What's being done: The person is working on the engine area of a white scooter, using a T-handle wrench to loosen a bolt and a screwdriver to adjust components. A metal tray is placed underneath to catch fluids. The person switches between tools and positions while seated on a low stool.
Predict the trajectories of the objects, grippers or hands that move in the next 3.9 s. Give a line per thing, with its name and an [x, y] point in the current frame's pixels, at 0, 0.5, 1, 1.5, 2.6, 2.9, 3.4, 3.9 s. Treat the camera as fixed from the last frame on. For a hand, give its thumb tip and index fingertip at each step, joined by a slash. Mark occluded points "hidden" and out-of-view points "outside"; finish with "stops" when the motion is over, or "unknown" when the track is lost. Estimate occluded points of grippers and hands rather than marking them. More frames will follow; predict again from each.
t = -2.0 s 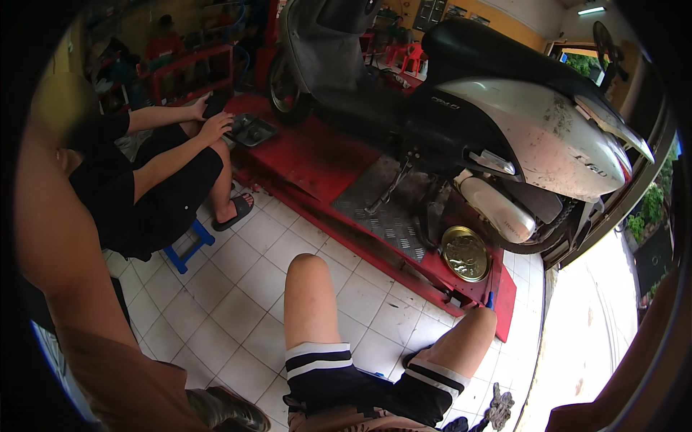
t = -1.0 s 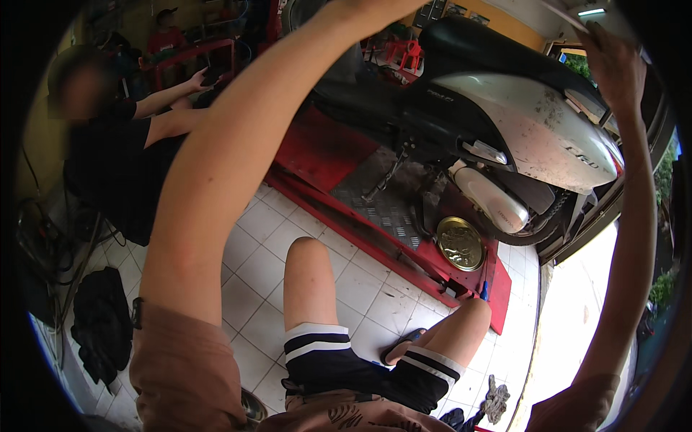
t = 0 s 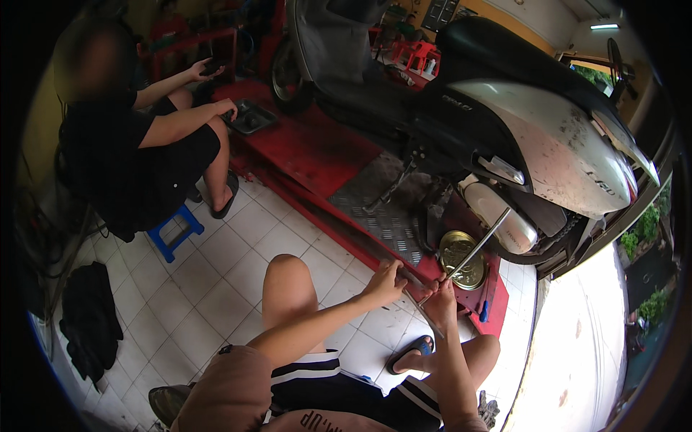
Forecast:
metal T-handle wrench: [460, 267] [456, 276] [461, 282] [460, 285] [459, 284] [456, 289] [450, 299] [443, 295]
left hand: [404, 279]/[402, 262] [418, 257]/[427, 249] [431, 275]/[440, 256] [439, 283]/[442, 260] [420, 302]/[423, 272] [424, 336]/[448, 326] [434, 321]/[428, 317] [434, 330]/[423, 330]
right hand: [448, 279]/[442, 278] [464, 277]/[457, 271] [469, 284]/[463, 276] [461, 285]/[458, 279] [461, 283]/[456, 275] [454, 285]/[450, 281] [448, 289]/[451, 294] [438, 290]/[432, 290]

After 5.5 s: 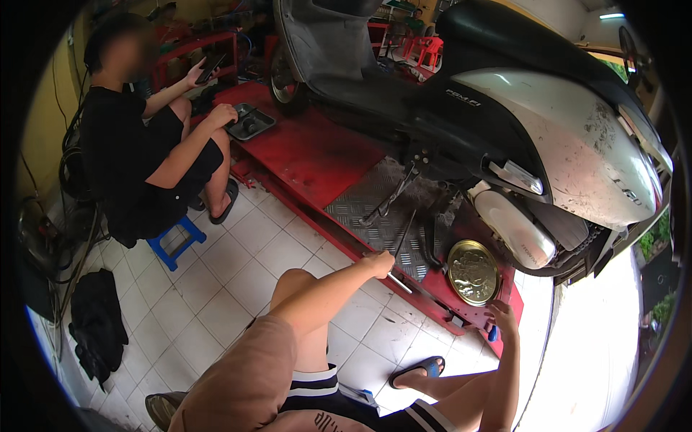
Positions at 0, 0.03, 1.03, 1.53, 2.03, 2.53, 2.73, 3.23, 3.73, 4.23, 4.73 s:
blue-handled screwdriver: [496, 322] [500, 320] [498, 324] [499, 313] [496, 295] [533, 305] [536, 301] [536, 298] [538, 299] [538, 299] [559, 301]
left hand: [384, 276]/[384, 270] [385, 274]/[386, 269] [384, 260]/[388, 256] [386, 257]/[388, 254] [387, 261]/[390, 257] [389, 263]/[390, 257] [389, 263]/[391, 256] [388, 263]/[389, 255] [388, 264]/[389, 256] [388, 263]/[390, 256] [428, 270]/[429, 262]
right hand: [487, 308]/[485, 305] [496, 310]/[496, 307] [498, 330]/[495, 335] [498, 318]/[495, 333] [500, 304]/[493, 318] [535, 312]/[525, 317] [538, 308]/[528, 312] [538, 306]/[529, 311] [540, 306]/[530, 311] [539, 306]/[530, 312] [565, 304]/[557, 308]

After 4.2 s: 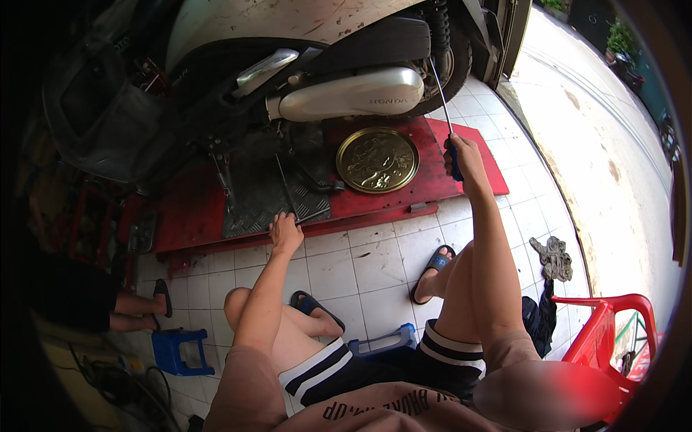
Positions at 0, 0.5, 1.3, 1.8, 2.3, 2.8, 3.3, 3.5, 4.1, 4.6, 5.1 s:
blue-handled screwdriver: [449, 127] [469, 110] [481, 94] [497, 82] [498, 96] [475, 93] [470, 84] [479, 88] [449, 86] [467, 102] [467, 105]
left hand: [297, 226]/[294, 220] [322, 204]/[315, 197] [326, 218]/[325, 211] [386, 205]/[395, 194] [509, 139]/[498, 144] [510, 114]/[486, 118] [506, 109]/[492, 121] [514, 108]/[510, 124] [490, 114]/[482, 120] [495, 133]/[490, 159] [496, 137]/[491, 158]
right hand: [452, 134]/[448, 148] [475, 109]/[469, 121] [477, 85]/[473, 92] [493, 72]/[487, 77] [498, 85]/[491, 89] [494, 79]/[482, 80] [492, 88]/[478, 89] [495, 87]/[481, 87] [482, 108]/[467, 110] [472, 108]/[464, 114] [471, 108]/[464, 116]

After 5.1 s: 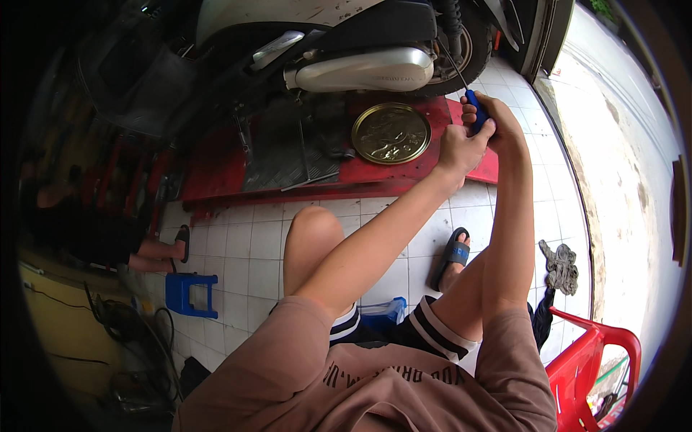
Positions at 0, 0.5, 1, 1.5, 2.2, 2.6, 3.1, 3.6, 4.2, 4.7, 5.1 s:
blue-handled screwdriver: [466, 87] [467, 89] [484, 141] [481, 128] [475, 106] [473, 104] [470, 105] [471, 105] [469, 103] [469, 97] [473, 91]
left hand: [491, 122]/[485, 143] [494, 125]/[486, 143] [380, 182]/[368, 179] [325, 174]/[311, 177] [445, 139]/[439, 138] [454, 145]/[447, 146] [468, 152]/[459, 154] [470, 154]/[462, 157] [475, 153]/[468, 160] [491, 139]/[478, 158] [490, 128]/[496, 147]
right hand: [472, 91]/[464, 98] [476, 94]/[466, 102] [487, 140]/[486, 153] [487, 134]/[488, 144] [487, 115]/[479, 129] [484, 113]/[478, 126] [480, 114]/[476, 127] [481, 115]/[477, 127] [478, 112]/[473, 120] [471, 98]/[468, 115] [488, 100]/[465, 102]

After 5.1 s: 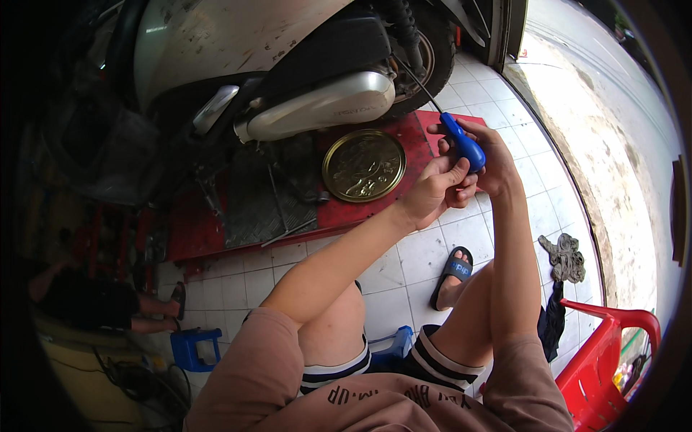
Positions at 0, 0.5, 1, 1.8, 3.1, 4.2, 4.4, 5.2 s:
blue-handled screwdriver: [440, 111] [433, 108] [435, 102] [419, 117] [416, 120] [416, 124] [408, 124] [406, 124]
left hand: [467, 154]/[476, 173] [465, 139]/[453, 167] [449, 132]/[471, 138] [435, 152]/[443, 170] [430, 171]/[436, 175] [431, 166]/[442, 169] [424, 167]/[433, 171] [419, 164]/[431, 164]
right hand: [459, 117]/[433, 125] [452, 114]/[434, 121] [455, 109]/[429, 116] [428, 117]/[414, 130] [423, 127]/[425, 139] [420, 128]/[422, 140] [412, 128]/[413, 140] [420, 130]/[413, 140]

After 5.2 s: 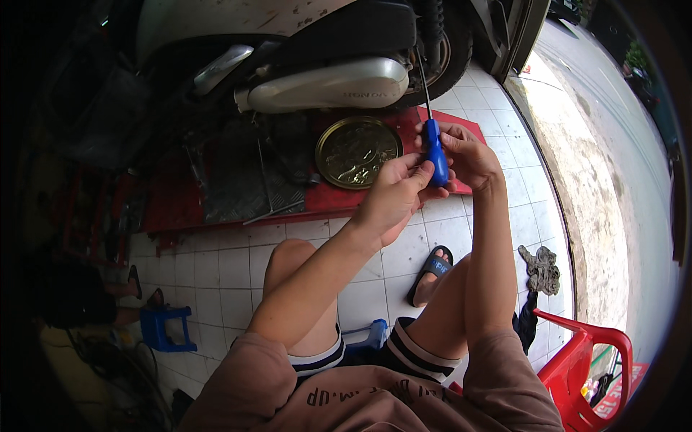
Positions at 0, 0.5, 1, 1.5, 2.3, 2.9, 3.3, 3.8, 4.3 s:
blue-handled screwdriver: [429, 117] [437, 119] [440, 115] [434, 116] [437, 115] [440, 113] [440, 108] [440, 105] [429, 102]
left hand: [438, 159]/[448, 161] [447, 170]/[454, 174] [446, 171]/[445, 164] [442, 165]/[456, 174] [432, 157]/[452, 170] [448, 154]/[450, 172] [440, 150]/[445, 163] [438, 143]/[441, 155] [408, 138]/[422, 152]
right hand: [441, 126]/[431, 134] [438, 128]/[426, 132] [444, 122]/[436, 134] [440, 126]/[426, 134] [440, 123]/[432, 134] [455, 119]/[443, 121] [458, 121]/[444, 118] [459, 120]/[444, 112] [440, 114]/[432, 104]

